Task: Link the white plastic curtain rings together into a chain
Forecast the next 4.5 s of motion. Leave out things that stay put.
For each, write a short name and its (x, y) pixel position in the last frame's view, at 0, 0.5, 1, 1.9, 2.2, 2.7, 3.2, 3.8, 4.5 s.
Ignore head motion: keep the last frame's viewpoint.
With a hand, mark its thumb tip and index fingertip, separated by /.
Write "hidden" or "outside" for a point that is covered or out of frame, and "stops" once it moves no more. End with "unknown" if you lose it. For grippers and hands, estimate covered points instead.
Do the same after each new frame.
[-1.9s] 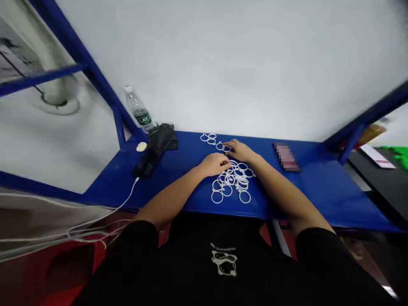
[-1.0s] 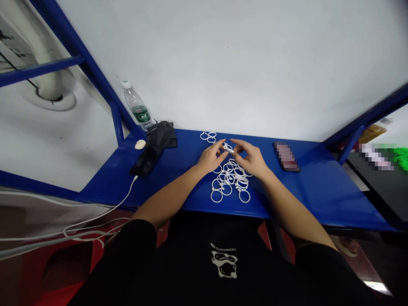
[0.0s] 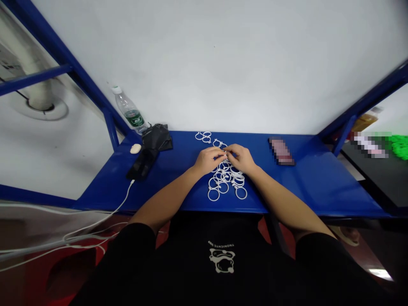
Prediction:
white plastic curtain ring: (223, 147) (223, 147) (226, 153) (221, 154) (220, 154) (223, 157) hidden hidden hidden
white plastic curtain ring: (217, 144) (217, 144) (217, 144) (217, 144) (217, 144) (217, 144) (222, 151) stops
left hand: (226, 155)/(226, 156) (224, 160)/(223, 160) (224, 158)/(223, 157) (220, 149)/(221, 151) (218, 150)/(220, 152) (221, 151)/(221, 154) (224, 160)/(223, 160) (215, 154)/(218, 150) (218, 154)/(219, 154)
right hand: (227, 152)/(221, 150) (227, 151)/(221, 148) (226, 156)/(225, 154) (222, 156)/(222, 155) (222, 156)/(221, 155) (227, 147)/(226, 147) (225, 156)/(219, 151) (222, 158)/(218, 154) (223, 155)/(220, 150)

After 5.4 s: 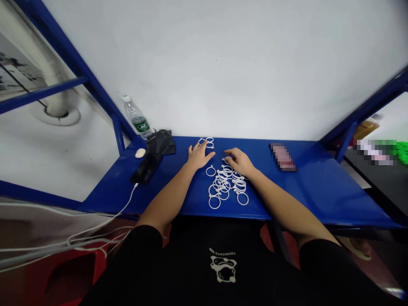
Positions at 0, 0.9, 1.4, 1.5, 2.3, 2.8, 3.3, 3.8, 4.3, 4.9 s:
white plastic curtain ring: (202, 142) (212, 153) (222, 160) (223, 160) (224, 160) hidden hidden hidden hidden hidden
white plastic curtain ring: (210, 145) (210, 145) (210, 145) (210, 145) (213, 146) (216, 150) (228, 150) (227, 154) (225, 154) (228, 155)
white plastic curtain ring: (210, 139) (210, 139) (210, 139) (210, 139) (210, 141) (213, 149) (225, 151) (224, 154) (222, 150) (226, 154)
left hand: (213, 152)/(208, 142) (217, 153)/(217, 152) (224, 157)/(223, 159) (225, 158)/(223, 160) (212, 151)/(212, 140) (215, 152)/(213, 154) (226, 156)/(225, 158) (226, 157)/(228, 150) (223, 153)/(225, 148) (226, 155)/(228, 150)
right hand: (226, 158)/(223, 152) (225, 158)/(222, 155) (225, 159)/(223, 160) (225, 160)/(223, 161) (225, 157)/(226, 160) (226, 156)/(226, 158) (230, 153)/(228, 145) (230, 151)/(228, 150) (228, 155)/(224, 153) (230, 154)/(227, 152)

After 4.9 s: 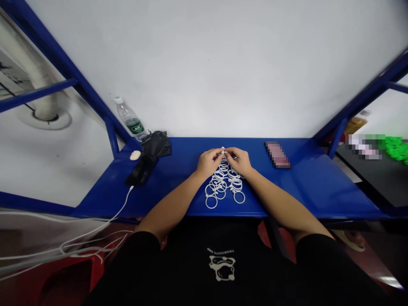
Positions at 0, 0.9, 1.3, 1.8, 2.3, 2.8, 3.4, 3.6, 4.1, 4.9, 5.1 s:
pile of white curtain rings: (223, 179) (223, 179) (223, 179) (221, 178) (221, 170) (220, 169) (219, 164) (220, 161) (223, 160) (219, 154) (218, 151)
left hand: (222, 154)/(224, 149) (223, 152)/(223, 155) (220, 153)/(220, 155) (217, 151)/(218, 151) (214, 187)/(220, 155) (218, 180)/(222, 161) (227, 183)/(222, 156) (230, 170)/(224, 152) (222, 186)/(220, 156) (218, 167)/(210, 147) (219, 162)/(209, 145)
right hand: (226, 154)/(223, 152) (225, 153)/(221, 154) (223, 154)/(220, 148) (213, 183)/(212, 156) (231, 183)/(224, 147) (222, 180)/(216, 156) (221, 178)/(218, 153) (218, 170)/(218, 149) (239, 172)/(233, 149) (222, 167)/(222, 147) (222, 163)/(222, 148)

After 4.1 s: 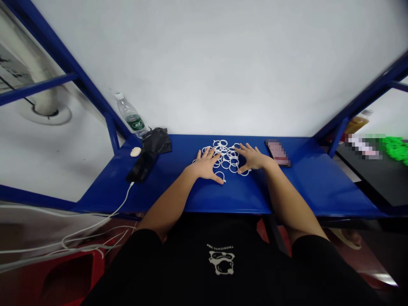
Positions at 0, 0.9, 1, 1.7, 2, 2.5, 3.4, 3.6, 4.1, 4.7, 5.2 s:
pile of white curtain rings: (223, 157) (219, 151) (218, 149) (219, 144) stops
white plastic curtain ring: hidden hidden hidden (224, 160) (224, 159) (224, 160) (224, 160) (221, 171) (218, 178) stops
white plastic curtain ring: hidden hidden hidden hidden hidden hidden (233, 157) (227, 158) (225, 155) (224, 158) (226, 162)
left hand: (222, 183)/(220, 154) (218, 165)/(210, 145) (219, 160)/(209, 143) (222, 152)/(224, 145) (222, 151)/(224, 148) (221, 152)/(224, 148) (224, 159)/(217, 165) (231, 178)/(218, 176) (221, 156)/(220, 160) (223, 157)/(222, 162) (225, 161)/(222, 165)
right hand: (239, 170)/(233, 147) (222, 164)/(223, 145) (222, 161)/(222, 146) (225, 154)/(220, 149) (226, 154)/(218, 150) (226, 156)/(218, 151) (234, 155)/(226, 151) (227, 160)/(222, 157) (228, 155)/(222, 150) (228, 157)/(225, 157) (229, 158)/(226, 160)

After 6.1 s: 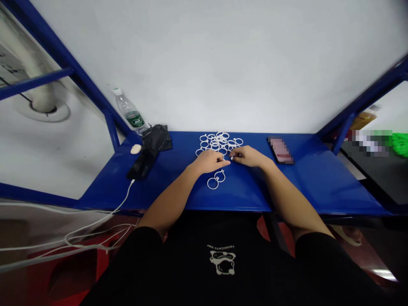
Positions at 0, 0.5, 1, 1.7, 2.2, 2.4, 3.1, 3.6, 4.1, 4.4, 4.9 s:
white plastic curtain ring: (233, 157) (229, 154) (227, 156) (217, 171) (217, 171) (217, 171) (217, 171) (217, 171) (217, 171) (217, 171) hidden
white plastic curtain ring: hidden hidden hidden (225, 154) (226, 155) (226, 155) (223, 155) (218, 165) stops
white plastic curtain ring: hidden hidden hidden hidden hidden hidden hidden (208, 152) (208, 154) (208, 155) (222, 153)
left hand: (228, 163)/(219, 166) (224, 155)/(226, 144) (226, 156)/(226, 158) (224, 157)/(223, 155) (224, 153)/(222, 153) (225, 153)/(221, 155) (217, 146)/(216, 143) (205, 153)/(203, 147) (206, 155)/(202, 154) (206, 152)/(202, 154) (223, 152)/(223, 152)
right hand: (234, 159)/(230, 158) (230, 154)/(229, 153) (232, 154)/(227, 156) (227, 160)/(222, 159) (228, 152)/(222, 152) (230, 153)/(221, 153) (227, 156)/(220, 154) (223, 158)/(220, 156) (222, 159)/(219, 158) (218, 166)/(216, 165) (222, 155)/(222, 154)

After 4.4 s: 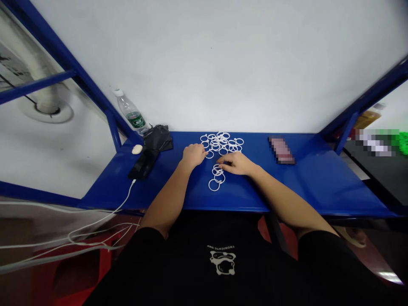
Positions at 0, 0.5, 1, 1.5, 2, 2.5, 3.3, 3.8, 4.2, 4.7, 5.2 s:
white plastic curtain ring: (209, 155) (223, 153) (226, 155) (223, 157) (224, 171) (223, 171) (223, 171) hidden hidden hidden hidden
white plastic curtain ring: hidden hidden (240, 142) (237, 144) (239, 143) (242, 149) (228, 158) (229, 157) (225, 166) (228, 169) (228, 169)
white plastic curtain ring: hidden hidden hidden hidden hidden (240, 141) (240, 141) (240, 141) (241, 142) (242, 146) (230, 150)
left hand: (207, 152)/(203, 154) (223, 152)/(223, 152) (223, 156)/(225, 154) (223, 157)/(228, 154) (230, 167)/(228, 168) (228, 162)/(226, 163) (227, 158)/(223, 163) (229, 161)/(223, 165) (229, 166)/(222, 168) (231, 161)/(229, 163) (229, 154)/(230, 146)
right hand: (219, 166)/(216, 165) (223, 155)/(222, 154) (228, 156)/(225, 156) (235, 146)/(230, 140) (237, 145)/(235, 141) (243, 153)/(240, 153) (232, 158)/(230, 161) (232, 156)/(228, 159) (241, 144)/(235, 140) (243, 149)/(239, 143) (235, 153)/(234, 153)

